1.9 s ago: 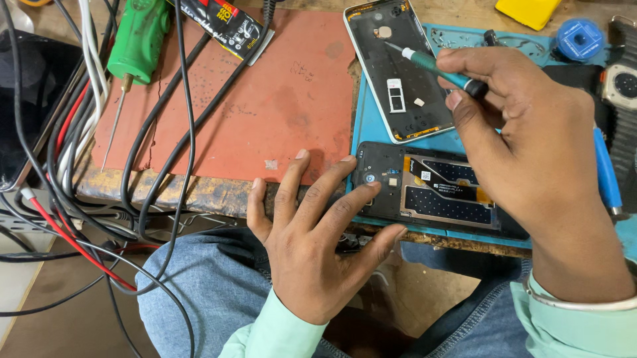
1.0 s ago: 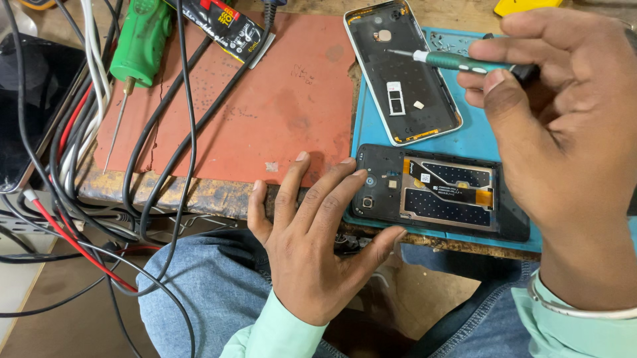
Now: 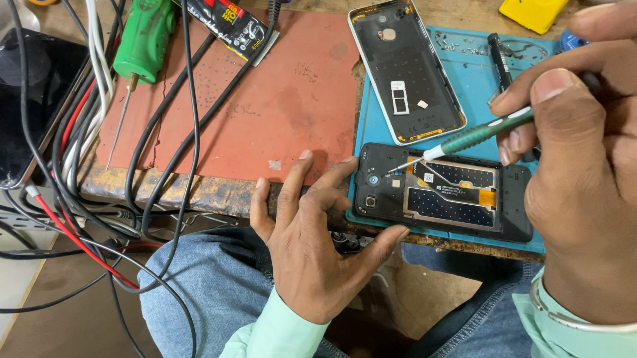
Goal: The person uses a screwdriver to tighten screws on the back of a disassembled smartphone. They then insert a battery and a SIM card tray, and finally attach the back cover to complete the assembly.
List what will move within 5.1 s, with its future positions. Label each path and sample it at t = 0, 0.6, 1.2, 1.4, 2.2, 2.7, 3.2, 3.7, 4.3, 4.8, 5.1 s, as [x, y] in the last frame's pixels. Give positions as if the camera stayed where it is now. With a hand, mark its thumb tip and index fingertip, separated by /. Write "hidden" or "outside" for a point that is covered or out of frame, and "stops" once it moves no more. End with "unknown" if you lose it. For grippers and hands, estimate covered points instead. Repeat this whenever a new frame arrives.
green precision screwdriver: [483, 132] [447, 146] [448, 147] [444, 149] [440, 129] [428, 134] [429, 133] [430, 133] [411, 151] [402, 155] [392, 156]
left hand: [401, 233]/[342, 197] [400, 233]/[340, 188] [402, 231]/[361, 181] [400, 229]/[364, 183] [403, 231]/[361, 189] [402, 230]/[356, 194] [403, 231]/[364, 182] [404, 229]/[351, 180] [400, 227]/[345, 174] unknown
right hand: [561, 78]/[552, 60] [500, 92]/[524, 57] [493, 101]/[517, 62] [488, 104]/[518, 60] [417, 147]/[471, 48] [404, 155]/[452, 66] [405, 156]/[454, 64] [407, 156]/[459, 69] [389, 169]/[433, 82] [385, 178]/[421, 104] [367, 182]/[391, 106]

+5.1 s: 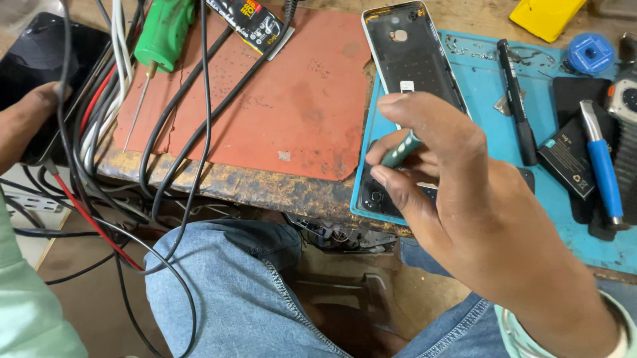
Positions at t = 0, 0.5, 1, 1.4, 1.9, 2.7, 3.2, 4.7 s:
green precision screwdriver: [399, 152] [404, 146] [404, 147] [398, 150] [398, 149] [395, 150] [402, 149] [80, 259]
large black glossy-screen phone: [48, 80] [59, 70] [47, 80] [28, 55] outside [13, 55] [7, 56] hidden
left hand: [62, 98]/[82, 110] [86, 88]/[41, 58] [77, 98]/[73, 103] [78, 92]/[47, 109] [53, 111]/[38, 122] [67, 107]/[52, 116] [66, 112]/[41, 116] [28, 154]/[17, 141]
right hand: [373, 177]/[401, 103] [390, 175]/[421, 97] [378, 174]/[414, 100] [380, 179]/[403, 112] [379, 172]/[405, 103] [380, 175]/[393, 100] [382, 174]/[413, 100] [41, 310]/[80, 221]

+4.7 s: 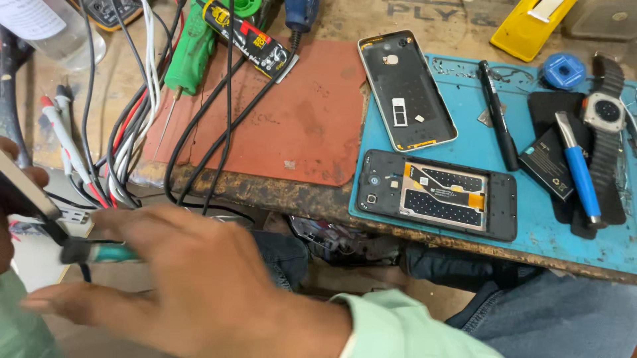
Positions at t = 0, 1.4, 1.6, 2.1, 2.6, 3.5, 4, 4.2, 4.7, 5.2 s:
green precision screwdriver: [111, 253] hidden hidden hidden hidden [520, 233] [450, 204] [527, 128] [502, 146] [487, 129]
black smartphone with open back: [438, 195] [438, 195] [438, 195] [438, 195] [438, 195] [436, 188] [347, 136] [328, 148] [350, 156] [353, 157]
left hand: [64, 168]/[55, 157] [383, 272]/[384, 168] [338, 231]/[334, 151] [349, 225]/[348, 138] [377, 229]/[352, 164] [392, 241]/[360, 179] [292, 147]/[376, 107] [259, 154]/[360, 121] [282, 154]/[390, 143] [285, 154]/[391, 144]
right hand: [78, 296]/[113, 220] [540, 346]/[579, 328] [563, 356]/[602, 337] [568, 349]/[610, 329] [531, 291]/[584, 245] [451, 250]/[535, 168] [395, 197]/[471, 132] [511, 152]/[523, 119] [495, 159]/[498, 132] [481, 171]/[484, 144]

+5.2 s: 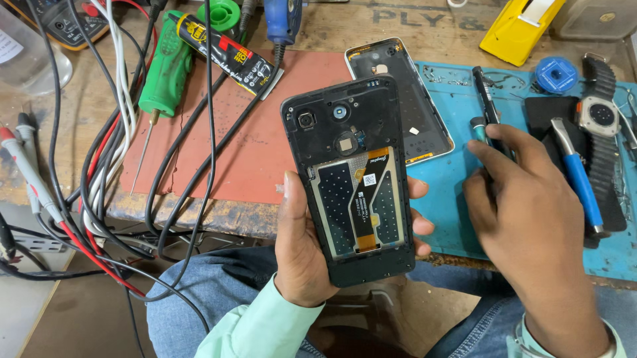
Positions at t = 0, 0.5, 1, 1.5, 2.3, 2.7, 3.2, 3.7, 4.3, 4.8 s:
green precision screwdriver: [482, 137] [479, 136] [472, 164] stops
black smartphone with open back: [350, 182] [344, 177] [329, 175] [324, 174] [338, 177] [333, 178] [337, 180] [334, 152] [346, 171] [355, 180]
black BIG W battery: [546, 171] [546, 171] [546, 171] [546, 171] [561, 159] outside outside [374, 213] [365, 201] [366, 211]
blue-handled metal blade tool: [577, 174] [577, 174] [577, 174] [577, 174] [596, 182] [606, 175] [622, 165] outside stops
left hand: [276, 174]/[385, 158] [272, 163]/[377, 146] [257, 162]/[353, 137] [249, 162]/[341, 137] [269, 163]/[360, 139] [262, 165]/[354, 143] [267, 170]/[357, 147] [283, 178]/[361, 149] [287, 171]/[374, 148] [295, 178]/[372, 164]
right hand: [477, 177]/[477, 149] [474, 178]/[473, 147] [568, 144]/[612, 102] [513, 207]/[564, 159] [516, 186]/[579, 131] [587, 145]/[619, 119] outside [442, 233]/[419, 202] [391, 261]/[399, 207] [378, 275]/[386, 225]

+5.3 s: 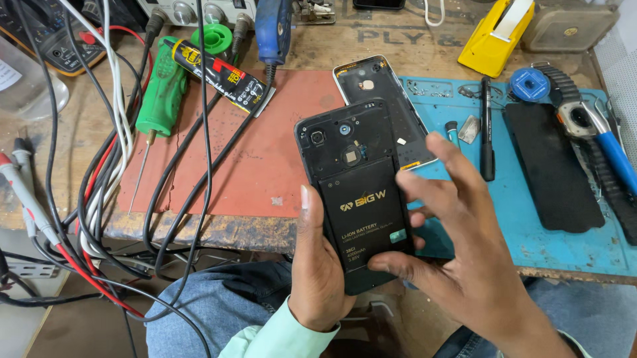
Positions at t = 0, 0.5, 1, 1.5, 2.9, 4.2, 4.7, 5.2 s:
black smartphone with open back: [355, 195] [314, 186] [316, 189] [318, 188] [329, 197] [251, 167] [246, 170] [273, 161]
black BIG W battery: [366, 215] [322, 197] [324, 199] [325, 199] [332, 209] [255, 181] [250, 186] [281, 170]
white SIM card tray: [382, 136] [382, 136] [382, 136] [382, 136] [385, 135] hidden [297, 171] [297, 171]
left hand: [295, 191]/[386, 177] [250, 186]/[323, 149] [248, 190]/[321, 147] [254, 189]/[326, 149] [300, 187]/[350, 200] [222, 165]/[256, 152] [216, 168]/[252, 153] [242, 169]/[259, 138]
right hand: [376, 268]/[402, 183] [460, 177]/[473, 161] [411, 135]/[409, 122] [387, 134]/[379, 117] [398, 157]/[390, 120] [365, 145]/[351, 132] [351, 163]/[338, 131] [417, 139]/[420, 134]

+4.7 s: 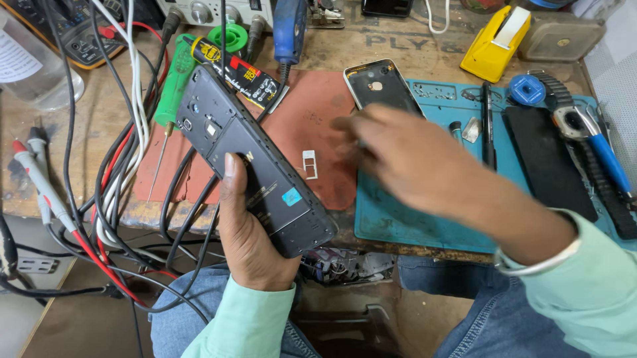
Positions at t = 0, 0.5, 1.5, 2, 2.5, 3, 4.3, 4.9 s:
black smartphone with open back: [257, 164] [283, 156] [415, 257] [389, 232] [394, 239] [387, 250] [407, 278] [408, 285]
black BIG W battery: [261, 179] [291, 165] [420, 252] [390, 225] [404, 239] [390, 250] [417, 279] [415, 288]
tiny white SIM card: hidden [407, 135] [434, 170] [440, 169] [434, 165] [420, 176] hidden hidden
left hand: [229, 161]/[262, 148] [253, 162]/[270, 134] [367, 199]/[452, 202] [340, 195]/[397, 172] [350, 201]/[402, 171] [350, 193]/[387, 154] [395, 214]/[439, 212] [416, 239]/[447, 216]
right hand: [357, 160]/[345, 129] [418, 141]/[421, 136] [450, 179]/[444, 162] [449, 179]/[465, 157] [440, 174]/[455, 158] [433, 183]/[434, 168] [462, 239]/[445, 154] [461, 250]/[442, 173]

